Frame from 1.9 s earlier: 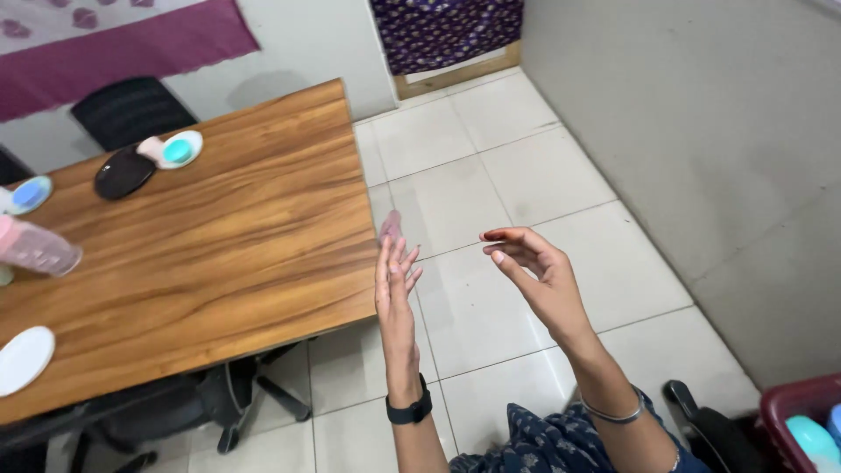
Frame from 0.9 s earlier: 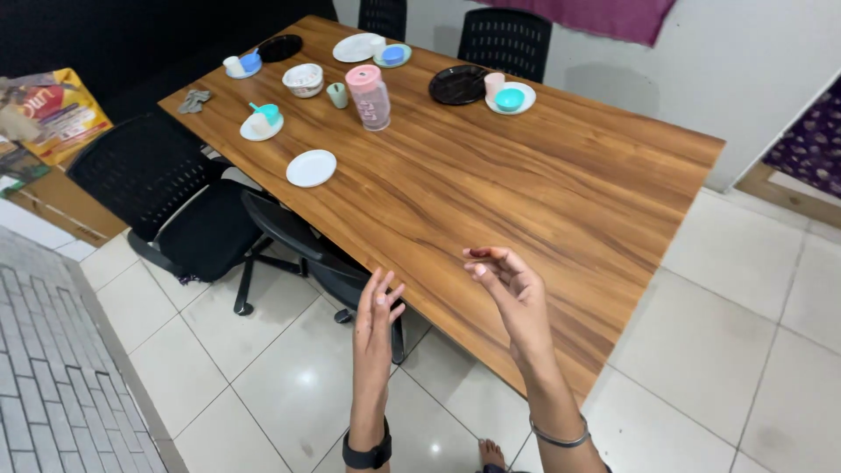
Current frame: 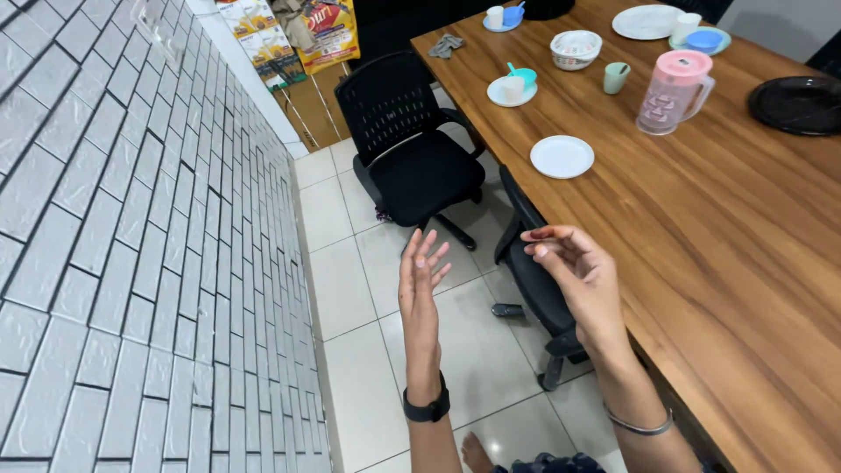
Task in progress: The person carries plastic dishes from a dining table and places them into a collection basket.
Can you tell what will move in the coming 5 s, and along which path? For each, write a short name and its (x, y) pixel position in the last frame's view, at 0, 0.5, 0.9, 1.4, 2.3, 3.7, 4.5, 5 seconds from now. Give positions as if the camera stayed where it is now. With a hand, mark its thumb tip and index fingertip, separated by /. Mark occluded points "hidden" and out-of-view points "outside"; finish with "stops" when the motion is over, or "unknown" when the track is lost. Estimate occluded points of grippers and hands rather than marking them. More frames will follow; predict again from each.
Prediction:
white plastic plate: (562, 156) (562, 156) (562, 156) (562, 156) (562, 156) (543, 68) (334, 70) (242, 83)
left hand: (418, 256)/(420, 229) (297, 229)/(308, 217) (287, 159)/(293, 156) (400, 70)/(409, 71) (582, 81)/(590, 95) (518, 73)/(526, 81) (299, 75)/(313, 81) (210, 89)/(225, 95)
right hand: (538, 251)/(534, 239) (393, 214)/(390, 209) (371, 135)/(368, 130) (494, 50)/(497, 47) (665, 93)/(673, 91) (575, 91)/(586, 90) (365, 56)/(368, 59) (265, 65)/(271, 67)

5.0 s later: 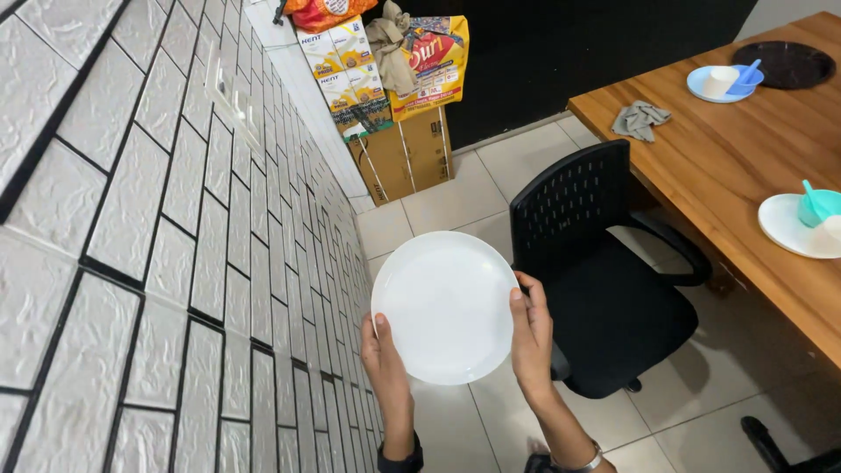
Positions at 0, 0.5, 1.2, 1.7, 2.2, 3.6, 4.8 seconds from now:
white plastic plate: (445, 307) (415, 181) (470, 53) (474, 6) outside outside outside
left hand: (379, 316)/(395, 312) (361, 199)/(376, 206) (425, 71)/(435, 82) (441, 18)/(451, 27) outside outside outside
right hand: (515, 290)/(505, 276) (473, 159)/(465, 158) (524, 47)/(519, 48) (511, 9)/(516, 11) outside outside outside

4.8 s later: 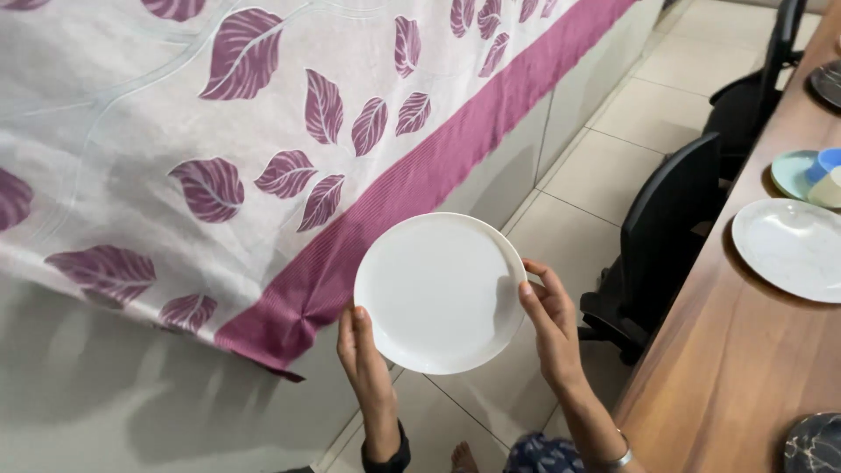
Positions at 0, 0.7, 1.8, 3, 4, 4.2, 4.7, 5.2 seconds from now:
white plastic plate: (440, 293) (548, 139) outside outside outside outside outside outside
left hand: (357, 309)/(372, 291) (484, 136)/(493, 137) outside outside outside outside outside outside
right hand: (525, 287)/(515, 264) (627, 131)/(625, 125) outside outside outside outside outside outside

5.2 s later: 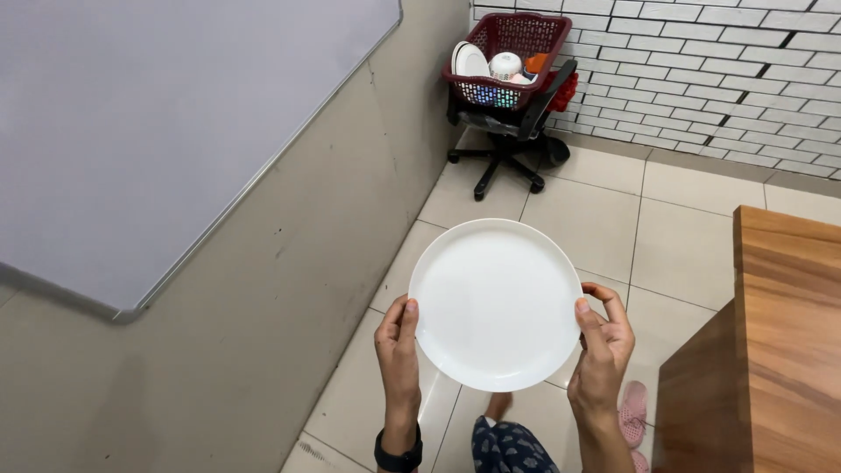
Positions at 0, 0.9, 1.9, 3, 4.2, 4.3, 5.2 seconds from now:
white plastic plate: (495, 305) (539, 96) (530, 53) (521, 71) (529, 115) stops
left hand: (412, 301)/(427, 294) (501, 10)/(508, 11) outside (509, 18)/(509, 22) outside outside outside
right hand: (582, 303)/(579, 287) outside outside outside/(543, 3) outside outside outside

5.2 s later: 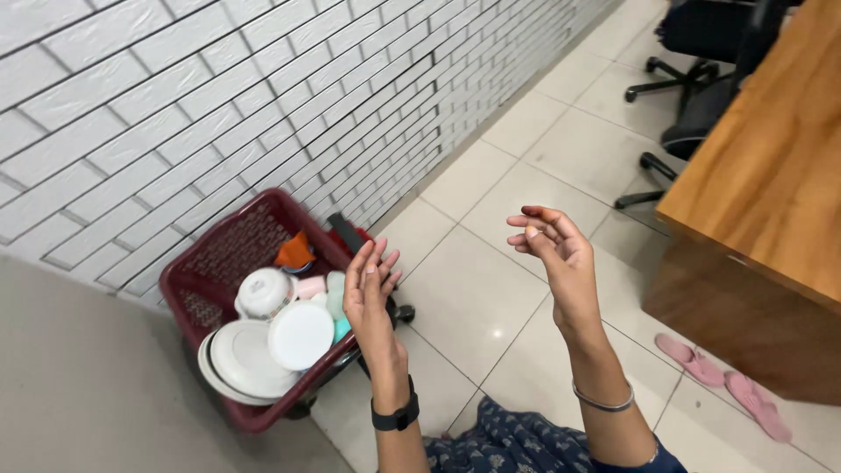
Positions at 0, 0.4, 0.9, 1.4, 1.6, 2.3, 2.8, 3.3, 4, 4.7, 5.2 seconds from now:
left hand: (371, 264)/(371, 243) (666, 296)/(659, 269) outside outside outside unknown
right hand: (531, 227)/(523, 211) outside outside unknown

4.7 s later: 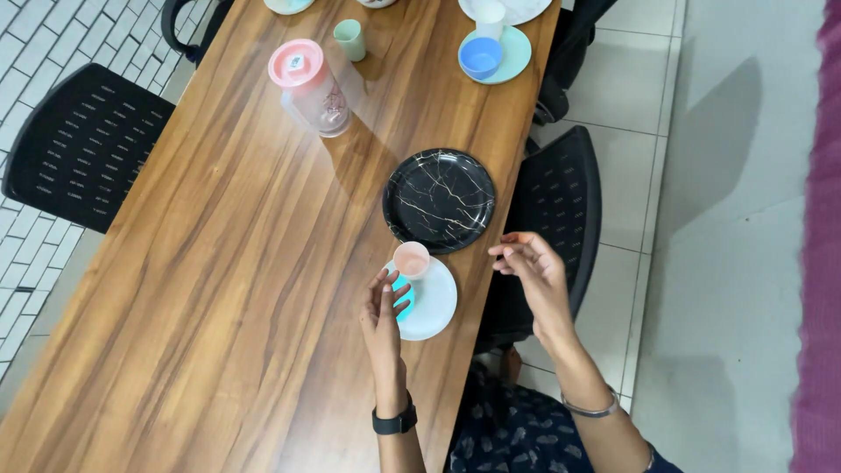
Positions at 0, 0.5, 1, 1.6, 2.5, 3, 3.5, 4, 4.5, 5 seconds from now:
pink plastic cup: (411, 260) (428, 254) (459, 217) outside outside outside outside outside outside outside
left hand: (386, 286)/(385, 270) (406, 251)/(402, 246) (430, 238)/(433, 212) (831, 232)/(839, 170) outside outside outside outside outside outside
right hand: (510, 242)/(502, 237) (445, 249)/(456, 246) (476, 214)/(481, 201) outside outside outside outside outside outside outside

